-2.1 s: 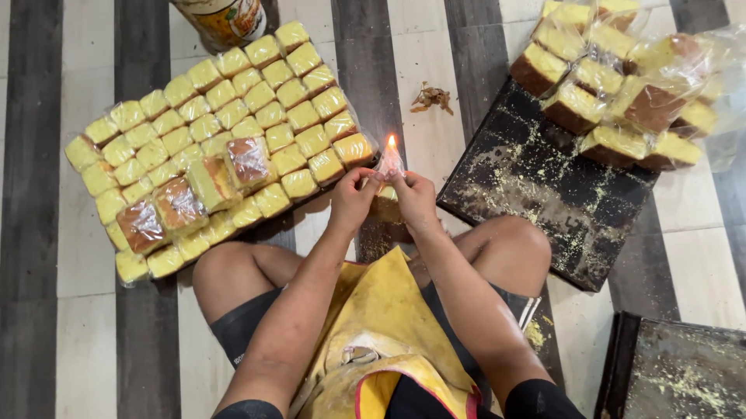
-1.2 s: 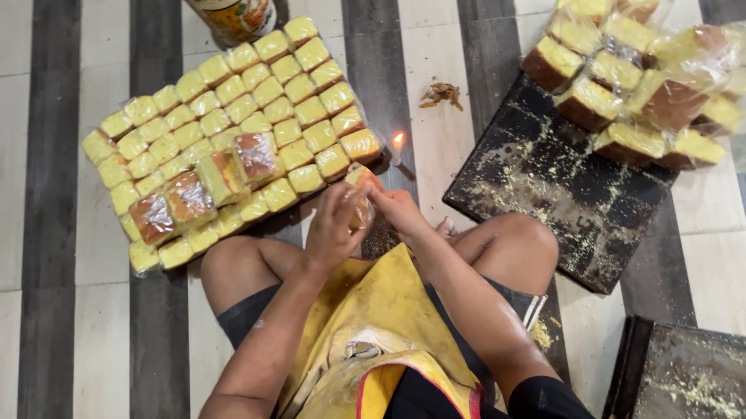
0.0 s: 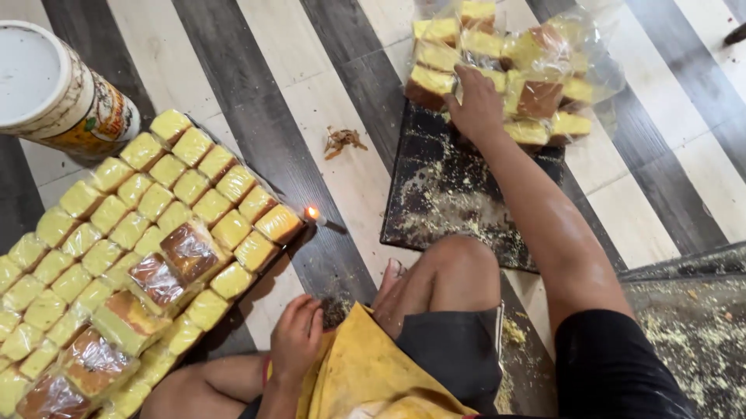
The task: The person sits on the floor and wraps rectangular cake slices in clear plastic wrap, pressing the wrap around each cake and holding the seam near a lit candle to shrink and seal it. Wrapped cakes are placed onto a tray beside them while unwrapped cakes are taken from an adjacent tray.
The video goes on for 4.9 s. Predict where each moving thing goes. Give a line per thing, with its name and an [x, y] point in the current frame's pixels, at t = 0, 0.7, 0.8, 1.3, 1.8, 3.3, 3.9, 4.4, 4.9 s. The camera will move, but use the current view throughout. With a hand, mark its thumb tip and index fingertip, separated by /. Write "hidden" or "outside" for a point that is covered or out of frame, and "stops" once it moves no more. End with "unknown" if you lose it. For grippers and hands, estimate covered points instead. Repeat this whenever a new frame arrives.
plastic-wrapped yellow cake slice: [429, 86] [434, 127] [437, 169] [344, 315] [306, 314] [309, 266] [293, 271] [281, 289] [220, 212]
left hand: [318, 310]/[315, 301] [326, 303]/[324, 298] [332, 304]/[328, 293] [343, 339]/[325, 306] [285, 330]/[252, 322] [295, 247]/[291, 247] [295, 277]/[273, 261] [292, 314]/[267, 300] [250, 230]/[216, 221]
right hand: [447, 95]/[459, 64] [461, 91]/[461, 89] [450, 139]/[450, 137] [382, 226]/[381, 228] [319, 276]/[304, 282] [309, 235]/[305, 243] [302, 256]/[301, 260] [306, 257]/[307, 271] [344, 237]/[337, 248]

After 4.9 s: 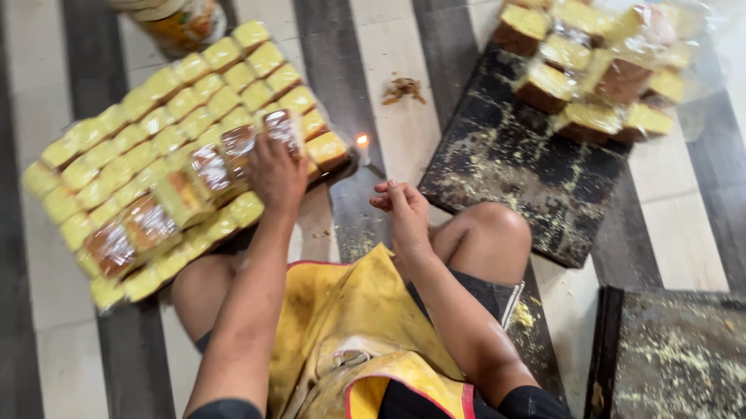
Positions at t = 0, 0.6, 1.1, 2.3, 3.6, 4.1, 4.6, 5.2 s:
plastic-wrapped yellow cake slice: [617, 78] [617, 78] [610, 103] [355, 243] [357, 208] [366, 188] [361, 189] [328, 238]
left hand: [305, 159]/[276, 142] [367, 250]/[361, 236] [372, 252]/[371, 242] [335, 253]/[322, 248] [353, 184]/[351, 179] [359, 162]/[360, 167] [350, 168]/[348, 172] [346, 254]/[329, 221]
right hand: [395, 185]/[386, 195] [661, 52]/[740, 26] [612, 99]/[626, 103] [379, 206]/[362, 215] [363, 187]/[359, 189] [372, 162]/[365, 166] [367, 168]/[361, 171] [341, 218]/[348, 241]

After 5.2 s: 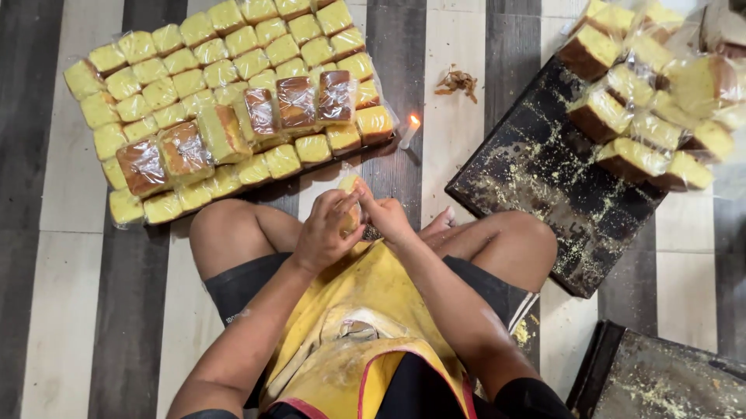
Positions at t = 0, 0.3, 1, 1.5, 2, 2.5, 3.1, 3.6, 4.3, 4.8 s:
plastic-wrapped yellow cake slice: [350, 207] [323, 203] [121, 132] [132, 126] [143, 120] stops
plastic-wrapped yellow cake slice: [599, 114] [599, 114] [599, 114] [599, 114] [625, 118] hidden hidden [387, 236] [361, 229] [400, 211]
left hand: [364, 227]/[358, 190] [328, 220]/[313, 192] [154, 150]/[121, 134] [357, 232]/[357, 223] [346, 221]/[346, 217] [362, 251]/[372, 244] [343, 231]/[347, 229] unknown
right hand: [362, 193]/[363, 217] [367, 193]/[357, 207] [419, 190]/[409, 191] [652, 131]/[701, 101] [663, 117]/[660, 121] [380, 264]/[379, 256] [402, 265]/[402, 256] [424, 228]/[408, 225] [405, 218]/[403, 205] [412, 199]/[409, 200]

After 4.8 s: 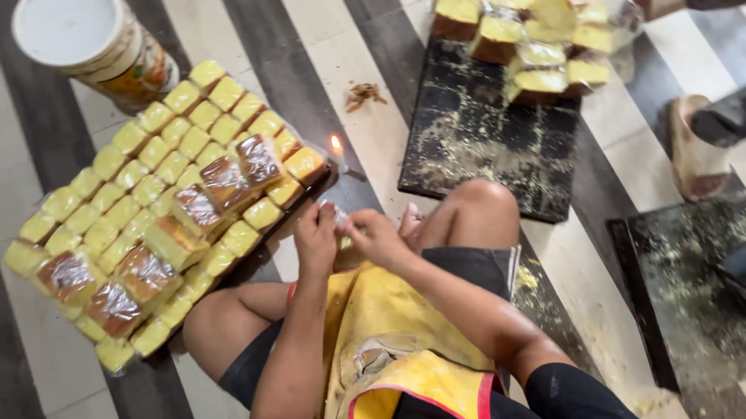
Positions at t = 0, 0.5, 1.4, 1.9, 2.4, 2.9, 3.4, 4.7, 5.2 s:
plastic-wrapped yellow cake slice: [345, 241] [341, 208] [316, 219] [303, 241] [294, 257] [298, 232] [286, 167] [288, 204] [214, 238]
left hand: [329, 205]/[336, 215] [337, 169]/[333, 177] [329, 235]/[292, 210] [300, 270]/[276, 248] [294, 273]/[253, 242] [301, 224]/[273, 207] [312, 153]/[262, 133] [316, 202]/[272, 177] [190, 243]/[157, 233]
right hand: [342, 228]/[342, 229] [346, 173]/[340, 182] [322, 212]/[325, 227] [311, 230]/[309, 241] [300, 243]/[295, 234] [329, 205]/[326, 201] [376, 166]/[373, 162] [326, 213]/[317, 170] [301, 263]/[290, 237]

